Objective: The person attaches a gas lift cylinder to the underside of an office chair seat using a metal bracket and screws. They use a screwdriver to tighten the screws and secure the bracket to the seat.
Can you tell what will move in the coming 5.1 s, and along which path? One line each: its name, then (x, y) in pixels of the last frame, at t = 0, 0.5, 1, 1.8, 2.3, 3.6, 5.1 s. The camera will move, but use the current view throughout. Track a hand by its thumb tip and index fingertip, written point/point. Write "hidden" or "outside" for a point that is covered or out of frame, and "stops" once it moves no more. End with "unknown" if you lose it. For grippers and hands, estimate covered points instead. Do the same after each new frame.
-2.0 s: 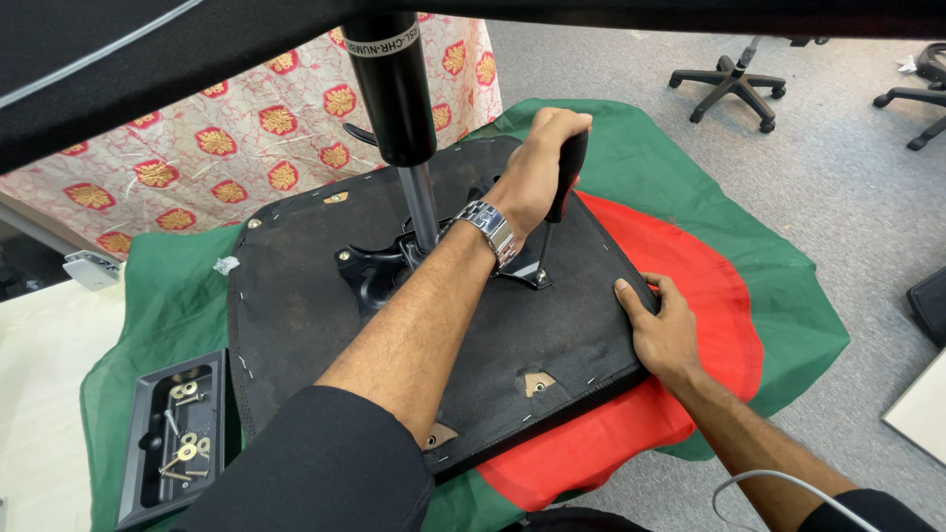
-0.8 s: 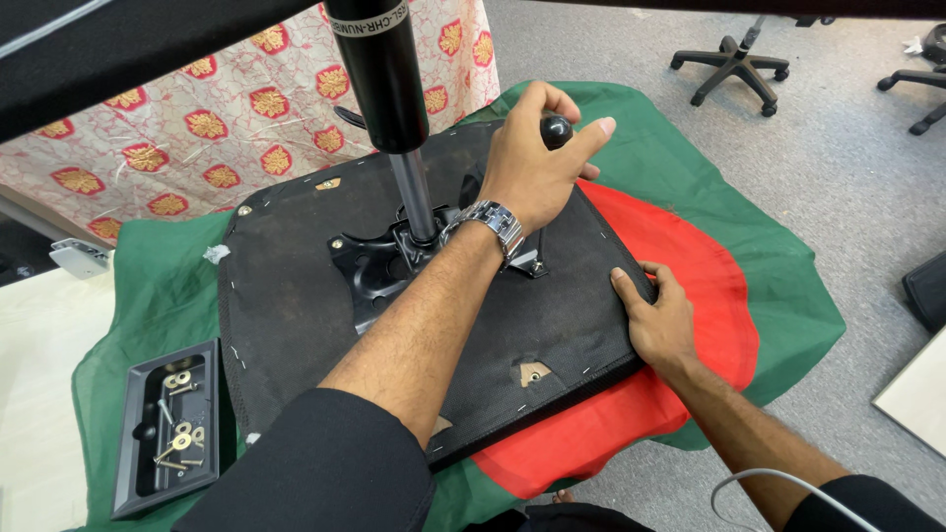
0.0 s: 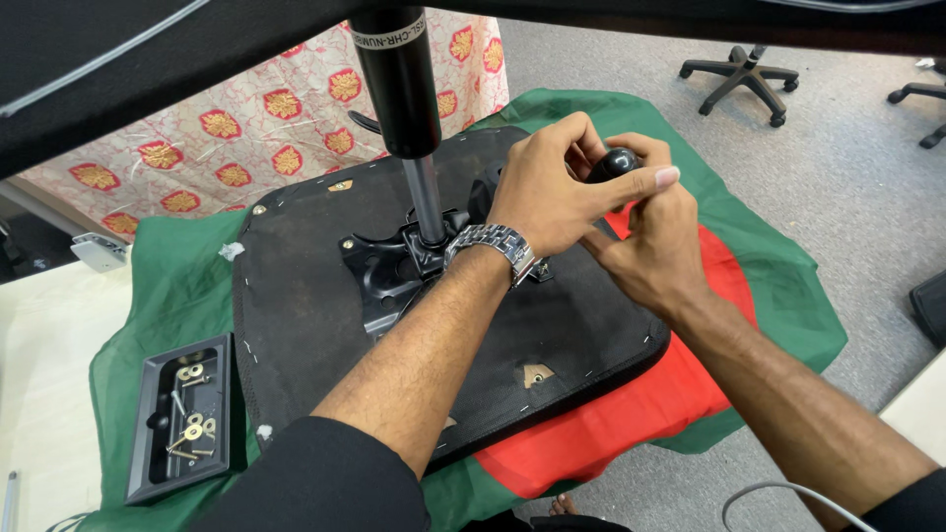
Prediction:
black and red handled screwdriver: (609, 174) (576, 201) (582, 197) (579, 215) (573, 208) (571, 202) (565, 193)
left hand: (667, 171)/(596, 177) (445, 296)/(433, 303) (405, 428)/(349, 369) (398, 444)/(360, 382) (398, 467)/(370, 387) (421, 447)/(392, 382) (430, 459)/(391, 379)
right hand: (575, 215)/(620, 150) (583, 196)/(571, 151) (573, 169)/(617, 158) (596, 207)/(592, 194) (559, 170)/(593, 161) (572, 203)/(562, 183) (549, 174)/(527, 129)

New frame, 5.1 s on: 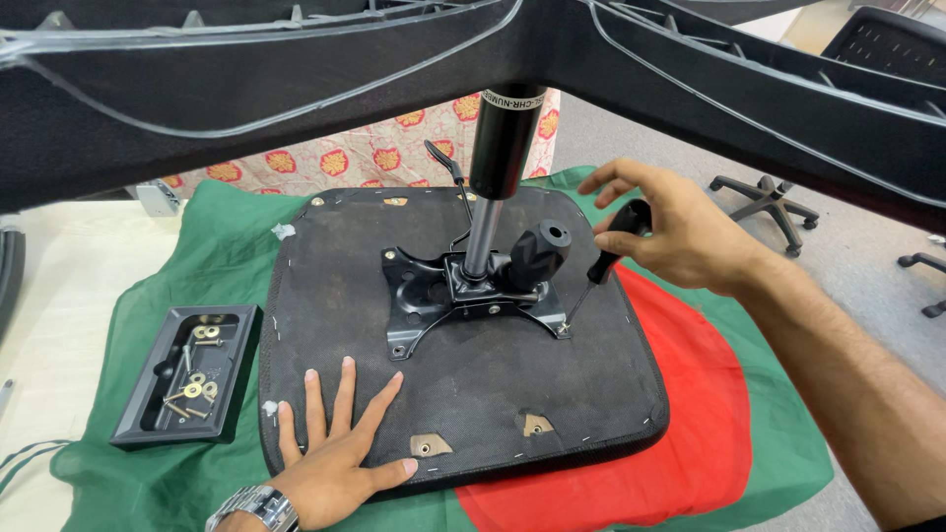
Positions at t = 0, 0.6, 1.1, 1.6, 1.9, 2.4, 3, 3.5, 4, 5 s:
black and red handled screwdriver: (606, 260) (591, 260) (595, 260) (592, 259) (588, 256) (588, 263) (616, 268) (618, 267) (607, 263) (631, 272)
right hand: (596, 240)/(587, 197) (607, 199)/(594, 205) (634, 181)/(598, 210) (615, 183)/(602, 210) (623, 180)/(592, 195) (573, 206)/(593, 243) (611, 240)/(646, 239) (617, 230)/(644, 213) (605, 221)/(620, 188) (674, 195)/(665, 224)

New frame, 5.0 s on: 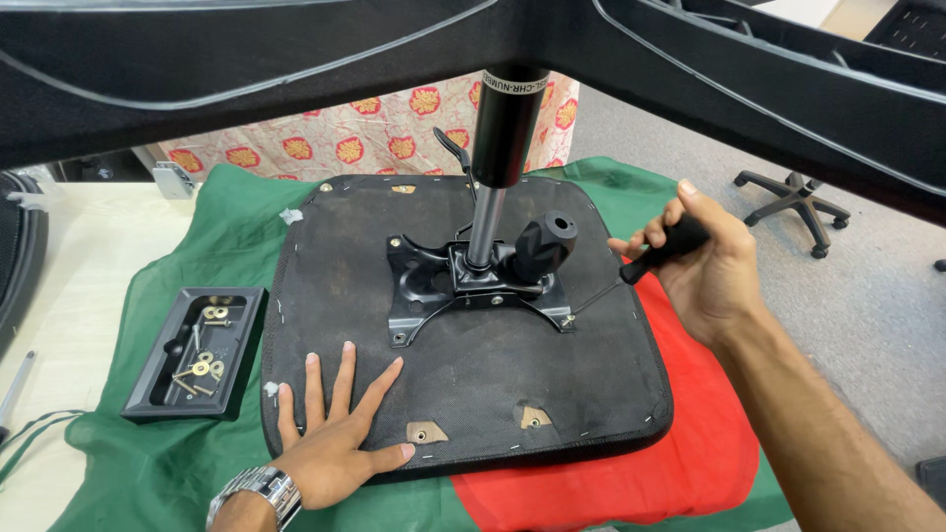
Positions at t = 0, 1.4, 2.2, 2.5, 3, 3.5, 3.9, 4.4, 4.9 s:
black and red handled screwdriver: (639, 267) (591, 301) (645, 234) (657, 222) (700, 210) (708, 207) (686, 279) (679, 260) (658, 262)
left hand: (412, 456)/(395, 369) (408, 458)/(393, 372) (404, 452)/(391, 366) (406, 448)/(390, 365) (403, 447)/(387, 365) (404, 448)/(384, 363) (422, 439)/(382, 354) (429, 440)/(380, 354) (430, 438)/(379, 355)
right hand: (687, 188)/(677, 219) (572, 323)/(581, 306) (653, 147)/(657, 187) (677, 122)/(687, 177) (737, 100)/(712, 166) (700, 154)/(708, 160) (673, 248)/(673, 264) (680, 228)/(700, 231) (654, 232)/(677, 233)

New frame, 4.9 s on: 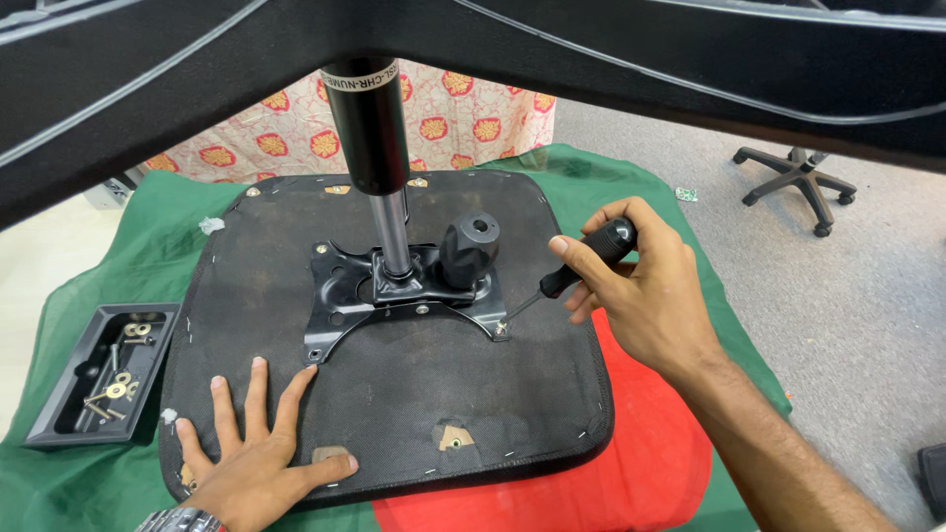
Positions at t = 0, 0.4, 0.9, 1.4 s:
black and red handled screwdriver: (568, 275) (527, 267) (505, 261) (511, 276)
left hand: (355, 464)/(307, 375) (356, 461)/(308, 374) (356, 458)/(309, 370) (463, 350)/(452, 330)
right hand: (560, 243)/(589, 242) (531, 256)/(536, 223) (499, 232)/(508, 196) (478, 226)/(502, 242)

